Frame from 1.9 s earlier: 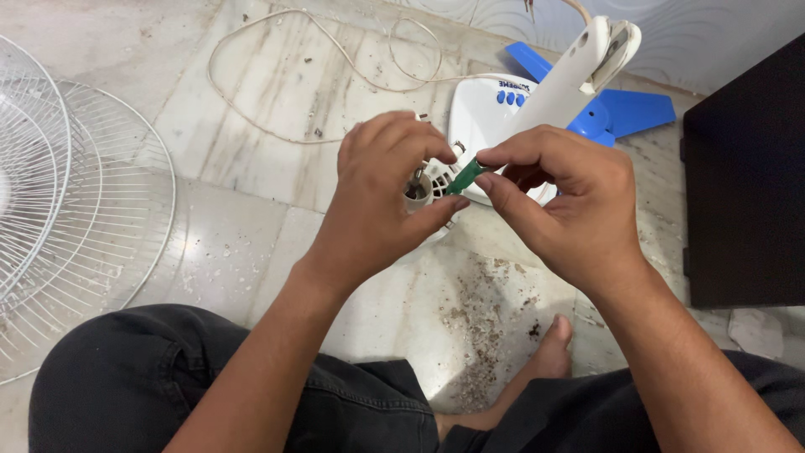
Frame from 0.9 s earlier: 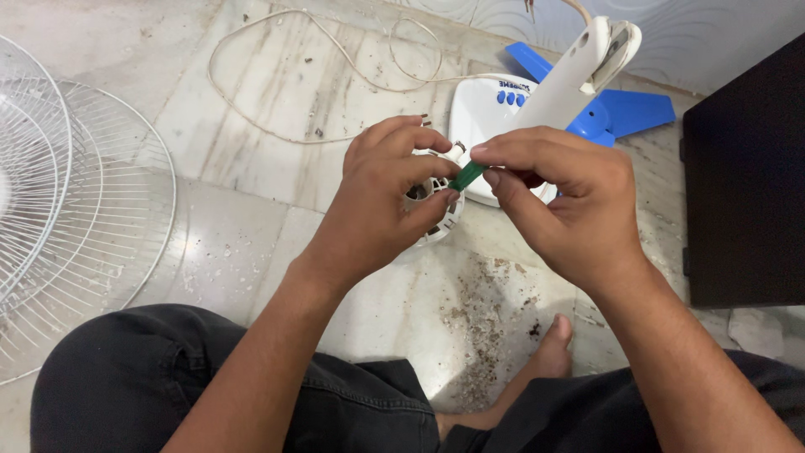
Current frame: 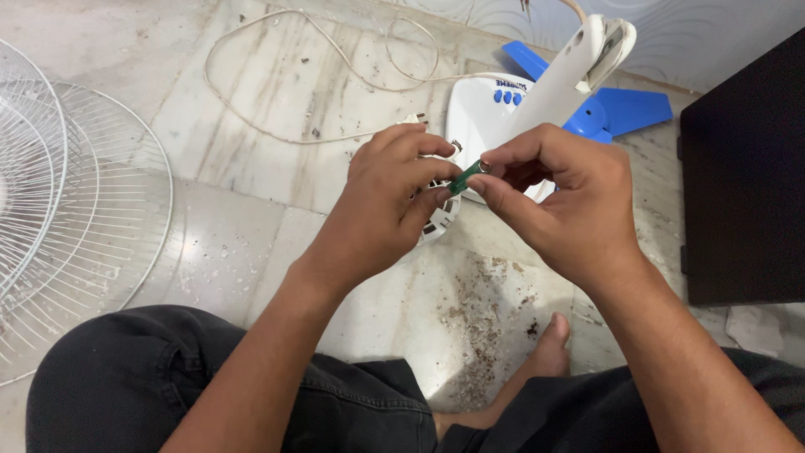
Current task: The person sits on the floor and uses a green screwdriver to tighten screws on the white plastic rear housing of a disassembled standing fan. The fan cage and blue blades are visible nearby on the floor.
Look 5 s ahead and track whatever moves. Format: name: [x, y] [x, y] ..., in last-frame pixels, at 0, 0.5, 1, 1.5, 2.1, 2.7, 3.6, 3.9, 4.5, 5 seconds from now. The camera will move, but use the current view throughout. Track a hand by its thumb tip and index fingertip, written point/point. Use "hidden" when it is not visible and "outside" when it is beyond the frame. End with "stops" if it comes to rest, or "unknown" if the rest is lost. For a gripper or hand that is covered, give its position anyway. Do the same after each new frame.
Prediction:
left hand: [442, 199]/[456, 180] [453, 208]/[447, 188] [456, 206]/[448, 185] [456, 205]/[447, 183] [457, 204]/[446, 181] [459, 203]/[453, 186] [458, 203]/[454, 184] [457, 202]/[452, 185] [456, 201]/[454, 177] [450, 196]/[457, 173]
right hand: [474, 178]/[490, 165] [484, 178]/[484, 156] [483, 176]/[482, 159] [484, 176]/[483, 158] [488, 174]/[484, 156] [493, 176]/[491, 159] [490, 176]/[490, 159] [492, 175]/[491, 158] [492, 172]/[494, 152] [496, 168]/[496, 146]

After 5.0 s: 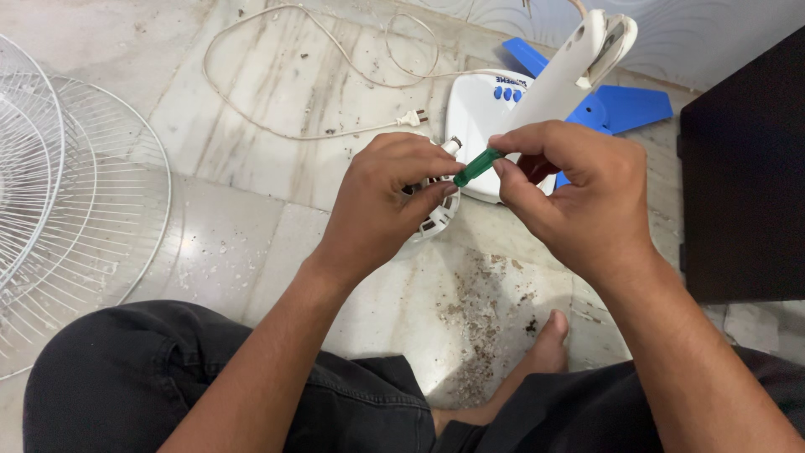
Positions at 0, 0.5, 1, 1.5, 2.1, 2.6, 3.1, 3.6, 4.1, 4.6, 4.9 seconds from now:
green screwdriver: [474, 169] [452, 177] [460, 173] [461, 175] [458, 176] [461, 164] [460, 175] [458, 176] [462, 170] [455, 167] [462, 168]
left hand: [453, 191]/[460, 168] [452, 200]/[446, 177] [455, 194]/[456, 178] [456, 191]/[456, 182] [456, 195]/[445, 178] [455, 186]/[450, 171] [456, 195]/[448, 179] [455, 196]/[445, 184] [454, 192]/[451, 182] [451, 191]/[438, 178] [455, 191]/[449, 179]
right hand: [500, 163]/[500, 141] [468, 181]/[465, 156] [477, 170]/[485, 151] [484, 170]/[469, 147] [472, 173]/[472, 150] [489, 167]/[471, 141] [488, 170]/[472, 151] [485, 171]/[472, 150] [480, 168]/[479, 146] [473, 174]/[465, 140] [485, 162]/[472, 141]

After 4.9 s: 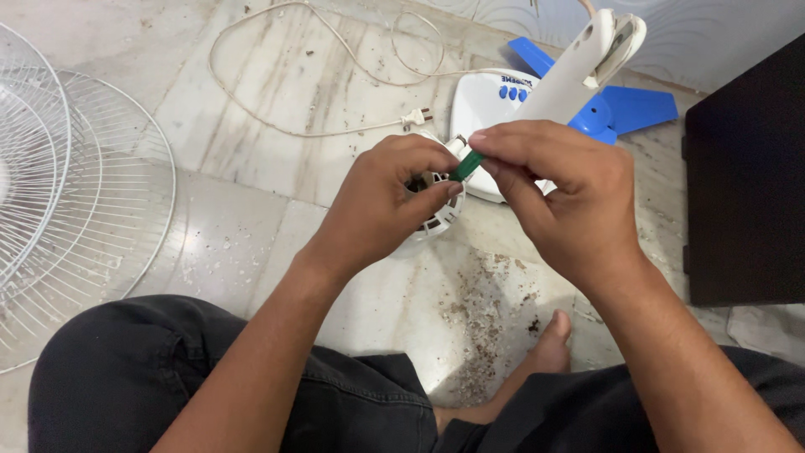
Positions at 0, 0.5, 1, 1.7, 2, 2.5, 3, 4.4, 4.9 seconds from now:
right hand: [491, 161]/[477, 139] [475, 166]/[473, 143] [490, 162]/[478, 122] [486, 158]/[483, 145] stops

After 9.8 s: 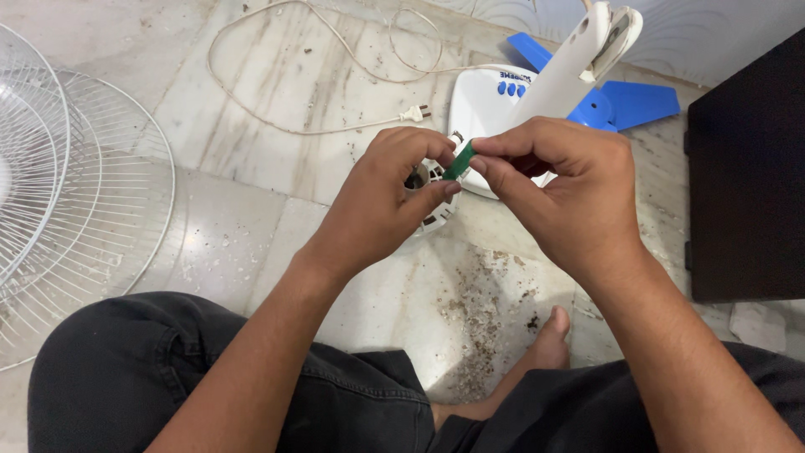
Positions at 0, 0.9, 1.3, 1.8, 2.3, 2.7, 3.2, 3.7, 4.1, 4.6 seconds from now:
right hand: [479, 161]/[481, 148] [479, 161]/[481, 148] [479, 161]/[481, 148] [480, 160]/[482, 147] [479, 162]/[481, 150] [478, 160]/[480, 148] [476, 162]/[480, 151] [473, 162]/[478, 147] [492, 167]/[495, 158] [472, 158]/[481, 148]

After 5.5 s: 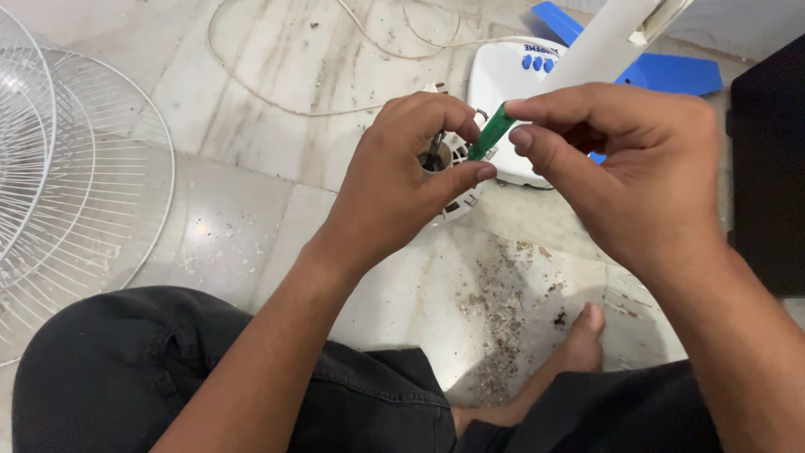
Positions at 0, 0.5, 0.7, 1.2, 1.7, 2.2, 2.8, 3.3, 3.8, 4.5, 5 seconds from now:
left hand: [493, 175]/[472, 141] [488, 168]/[478, 143] [486, 165]/[480, 141] [485, 164]/[479, 144] [496, 175]/[465, 149] [493, 172]/[474, 150] [491, 166]/[471, 154] [493, 170]/[460, 157] [490, 164]/[471, 155] [490, 170]/[461, 154] [487, 171]/[474, 158]
right hand: [513, 130]/[514, 104] [525, 129]/[518, 104] [526, 131]/[517, 103] [523, 125]/[525, 113] [518, 135]/[515, 115] [519, 132]/[515, 113] [530, 127]/[520, 109] [515, 138]/[511, 115] stops

